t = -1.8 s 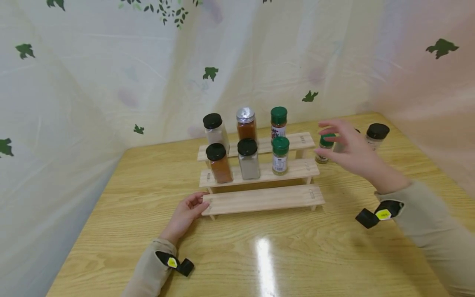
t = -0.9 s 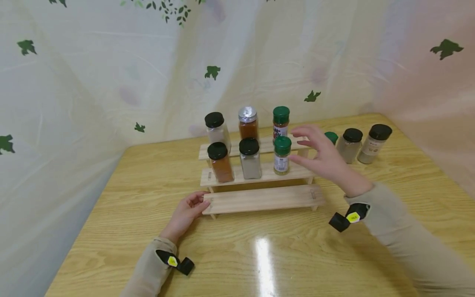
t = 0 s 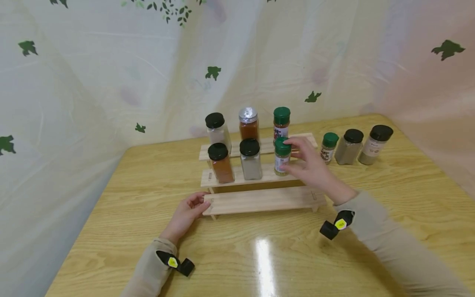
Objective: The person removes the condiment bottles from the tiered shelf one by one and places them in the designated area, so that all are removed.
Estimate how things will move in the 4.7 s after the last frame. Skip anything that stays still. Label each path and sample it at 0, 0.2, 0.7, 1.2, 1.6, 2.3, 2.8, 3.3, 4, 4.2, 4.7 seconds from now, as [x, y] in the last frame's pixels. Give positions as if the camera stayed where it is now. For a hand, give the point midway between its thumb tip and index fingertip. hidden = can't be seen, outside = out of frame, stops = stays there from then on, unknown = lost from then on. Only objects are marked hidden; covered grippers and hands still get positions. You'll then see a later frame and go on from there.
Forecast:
small green-capped spice bottle with white label: [282, 156] [282, 156] [282, 156] [283, 156] [287, 157] [300, 158] [309, 158] [320, 158] [335, 156] [335, 161] [336, 165]
right hand: [283, 154] [283, 155] [284, 154] [284, 154] [290, 153] [301, 155] [312, 156] [323, 156] [339, 155] [338, 158] [339, 162]

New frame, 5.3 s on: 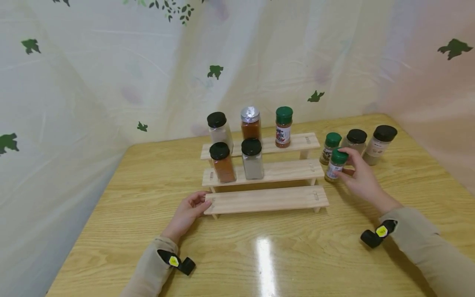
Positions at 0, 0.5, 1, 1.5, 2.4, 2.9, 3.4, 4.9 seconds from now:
right hand: [338, 161] [338, 160] [337, 160] [339, 157] [339, 150] [322, 151] [288, 158] [251, 158]

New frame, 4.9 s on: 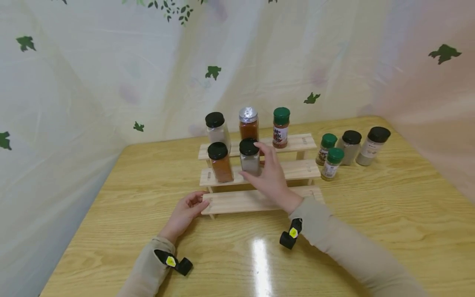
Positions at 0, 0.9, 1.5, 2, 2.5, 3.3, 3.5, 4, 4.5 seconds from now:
square black-capped jar of pale gray powder: [250, 159] [252, 160] [264, 165] [278, 178] [290, 187] [295, 190] [295, 190] [303, 184] [324, 176]
right hand: [248, 158] [250, 158] [263, 166] [276, 180] [286, 188] [298, 191] [297, 190] [307, 183] [331, 171]

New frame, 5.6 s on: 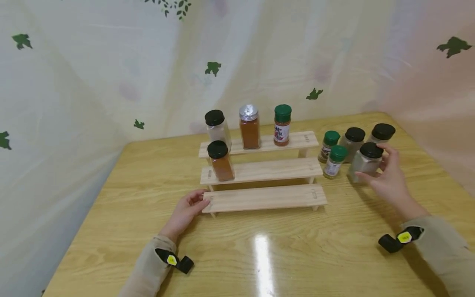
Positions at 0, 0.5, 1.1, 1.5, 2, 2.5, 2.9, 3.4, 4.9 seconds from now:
right hand: [369, 159] [366, 160] [363, 161] [363, 159] [369, 155] [376, 147] [350, 149] [300, 159] [222, 161]

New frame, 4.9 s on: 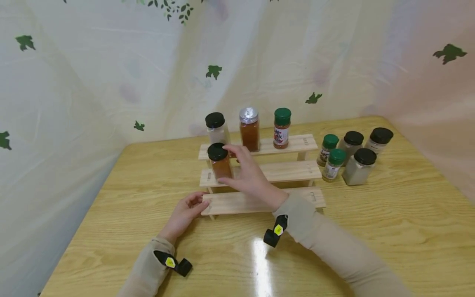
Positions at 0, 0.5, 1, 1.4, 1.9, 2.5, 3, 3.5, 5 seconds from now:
square black-capped jar of orange powder: [220, 163] [220, 163] [220, 162] [220, 162] [225, 163] [247, 167] [264, 169] [286, 171] [406, 144]
right hand: [221, 163] [220, 162] [219, 161] [218, 161] [224, 162] [245, 167] [263, 169] [285, 170] [405, 140]

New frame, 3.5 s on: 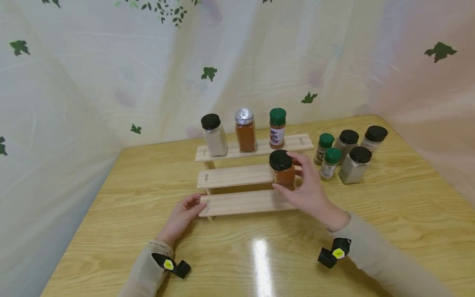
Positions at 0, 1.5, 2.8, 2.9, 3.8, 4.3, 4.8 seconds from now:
square black-capped jar of orange powder: [282, 171] [396, 141] [382, 162] [381, 163] [380, 163] [374, 167] [374, 167]
right hand: [282, 170] [398, 138] [386, 156] [386, 157] [385, 156] [393, 149] [383, 141]

